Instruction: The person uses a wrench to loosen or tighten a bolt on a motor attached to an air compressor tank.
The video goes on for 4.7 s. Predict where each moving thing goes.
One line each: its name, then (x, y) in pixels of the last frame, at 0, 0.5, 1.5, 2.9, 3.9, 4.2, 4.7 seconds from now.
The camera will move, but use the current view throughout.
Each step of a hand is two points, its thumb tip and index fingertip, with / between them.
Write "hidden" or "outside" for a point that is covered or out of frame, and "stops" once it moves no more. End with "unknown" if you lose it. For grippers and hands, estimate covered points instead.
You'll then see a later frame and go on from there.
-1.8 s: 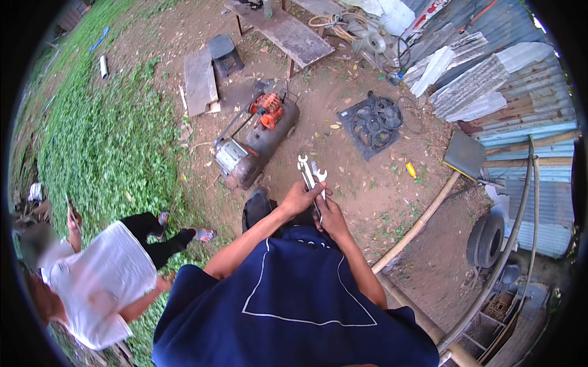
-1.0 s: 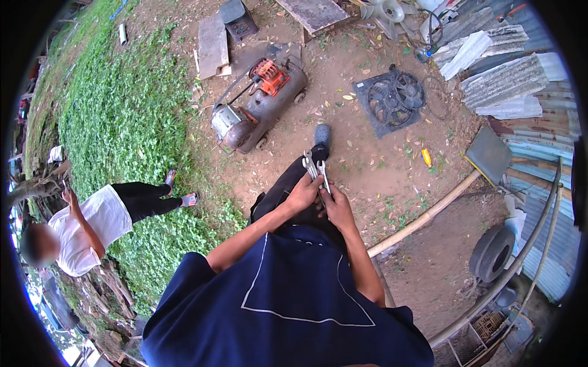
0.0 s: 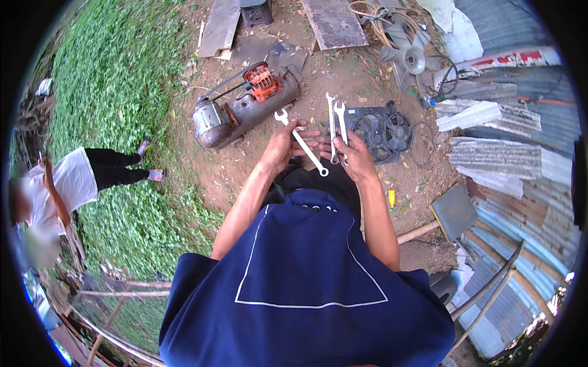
large silver combination wrench: (301, 142) (335, 76) (333, 66) (282, 67) (281, 44) (289, 27) (289, 22)
medium silver combination wrench: (332, 128) (356, 61) (354, 42) (279, 63) (261, 54) (270, 37) (277, 31)
small silver combination wrench: (343, 131) (367, 62) (366, 43) (301, 65) (290, 39) (297, 21) (296, 16)
left hand: (294, 120)/(307, 124) (322, 61)/(331, 59) (325, 49)/(320, 44) (265, 54)/(282, 53) (260, 50)/(259, 45) (261, 37)/(265, 30) (275, 27)/(272, 27)
right hand: (336, 138)/(330, 132) (363, 74)/(354, 65) (370, 56)/(353, 45) (294, 69)/(294, 75) (290, 51)/(279, 44) (305, 29)/(287, 29) (310, 21)/(288, 24)

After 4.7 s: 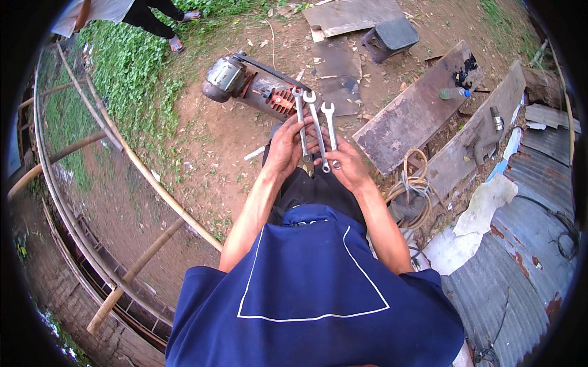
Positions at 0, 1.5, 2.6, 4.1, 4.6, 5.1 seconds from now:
large silver combination wrench: (318, 131) (368, 136) (226, 168) (290, 175) (320, 185) (325, 181)
medium silver combination wrench: (301, 124) (374, 134) (220, 165) (289, 177) (314, 181) (305, 179)
small silver combination wrench: (332, 134) (377, 137) (226, 165) (287, 173) (314, 180) (307, 175)
left hand: (302, 121)/(309, 111) (325, 155)/(323, 159) (224, 160)/(226, 160) (256, 180)/(252, 186) (254, 131)/(255, 138) (236, 128)/(241, 135)
right hand: (327, 155)/(318, 130) (367, 142)/(369, 142) (225, 167)/(223, 171) (285, 176)/(284, 178) (314, 185)/(314, 187) (322, 178)/(324, 181)

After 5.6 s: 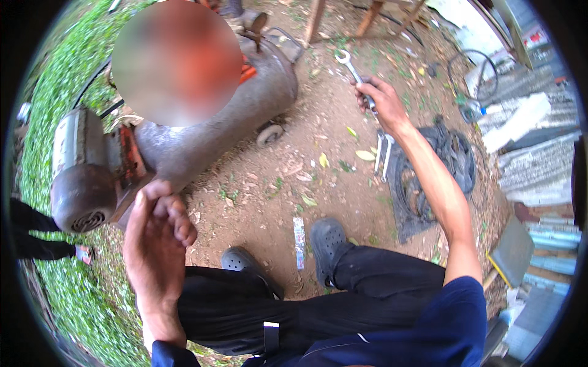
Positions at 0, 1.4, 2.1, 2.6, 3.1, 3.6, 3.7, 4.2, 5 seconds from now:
large silver combination wrench: (358, 81) (199, 217) (145, 152) (143, 174) (143, 180) (150, 175) (152, 173) (148, 176) (147, 170)
left hand: (135, 194)/(166, 183) (172, 228)/(172, 233) (74, 197)/(57, 195) (65, 199)/(58, 193) (65, 194)/(56, 190) (68, 174)/(62, 172) (68, 175)/(63, 172) (67, 176)/(63, 171) (70, 183)/(63, 172)
right hand: (360, 85)/(353, 86) (207, 220)/(204, 210) (146, 155)/(152, 146) (142, 177)/(148, 171) (143, 184)/(153, 182) (144, 174)/(156, 185) (143, 176)/(157, 175) (160, 177)/(141, 158) (165, 164)/(139, 157)

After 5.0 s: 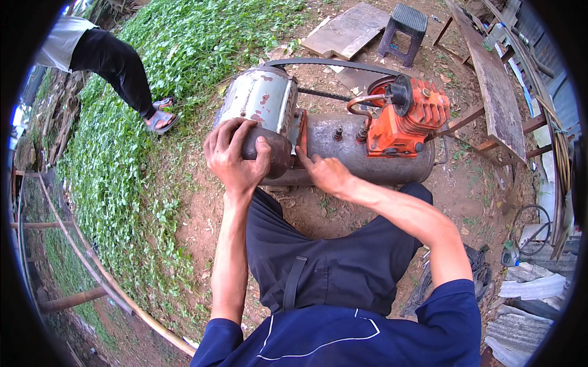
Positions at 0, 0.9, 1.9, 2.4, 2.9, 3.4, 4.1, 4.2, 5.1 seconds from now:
large silver combination wrench: (301, 160) (301, 169) (284, 182) (291, 174) (299, 168) (303, 175) (279, 179) (279, 178) (328, 165)
right hand: (318, 167)/(301, 145) (303, 171)/(303, 164) (286, 165)/(279, 169) (290, 160)/(288, 179) (296, 160)/(295, 179) (304, 172)/(299, 186) (285, 162)/(274, 177) (283, 161)/(274, 176) (324, 163)/(332, 178)

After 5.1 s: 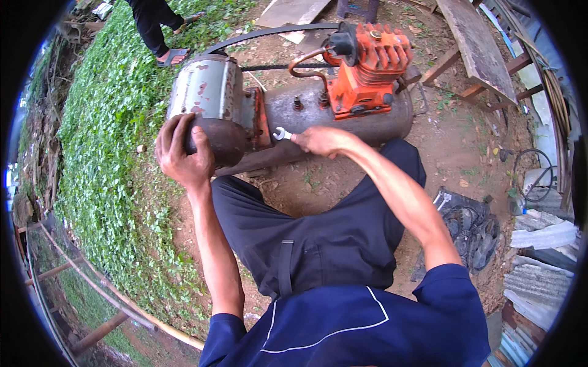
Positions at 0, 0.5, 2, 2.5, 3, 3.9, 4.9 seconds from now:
large silver combination wrench: (296, 139) (420, 158) (439, 207) stops
medium silver combination wrench: (440, 204) (440, 204) (425, 211) (333, 169) (258, 157) (251, 160) (259, 155)
left hand: (196, 128)/(192, 116) (183, 119)/(176, 111) (207, 121)/(204, 113) (200, 113)/(195, 113) (202, 114)/(195, 113) (201, 114)/(195, 113) (198, 119)/(196, 113)
right hand: (288, 137)/(304, 151) (417, 153)/(409, 153) (428, 201)/(431, 202) (335, 180)/(333, 181) (260, 164)/(260, 167) (252, 156)/(244, 170) (253, 153)/(262, 171)

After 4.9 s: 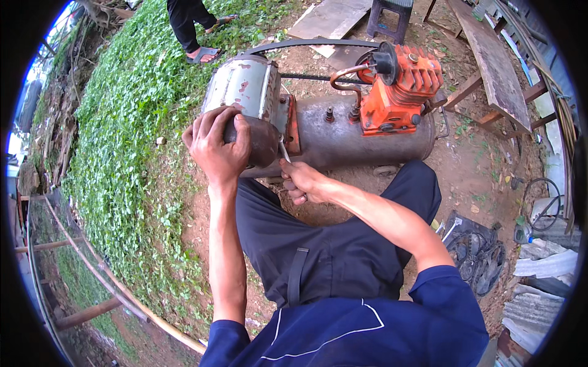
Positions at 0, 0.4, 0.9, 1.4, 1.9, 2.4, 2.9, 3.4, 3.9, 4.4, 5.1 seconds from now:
medium silver combination wrench: (288, 160) (291, 156) (297, 147) (303, 145) (303, 144) (306, 140) (307, 130) (305, 126) (303, 123) (305, 114) (282, 170)
right hand: (281, 158)/(288, 176) (286, 157)/(295, 174) (294, 153)/(308, 164) (305, 150)/(315, 146) (316, 144)/(315, 129) (317, 135)/(317, 109) (315, 127)/(313, 103) (313, 121)/(319, 110) (315, 117)/(314, 113) (313, 115)/(323, 110) (279, 169)/(271, 174)

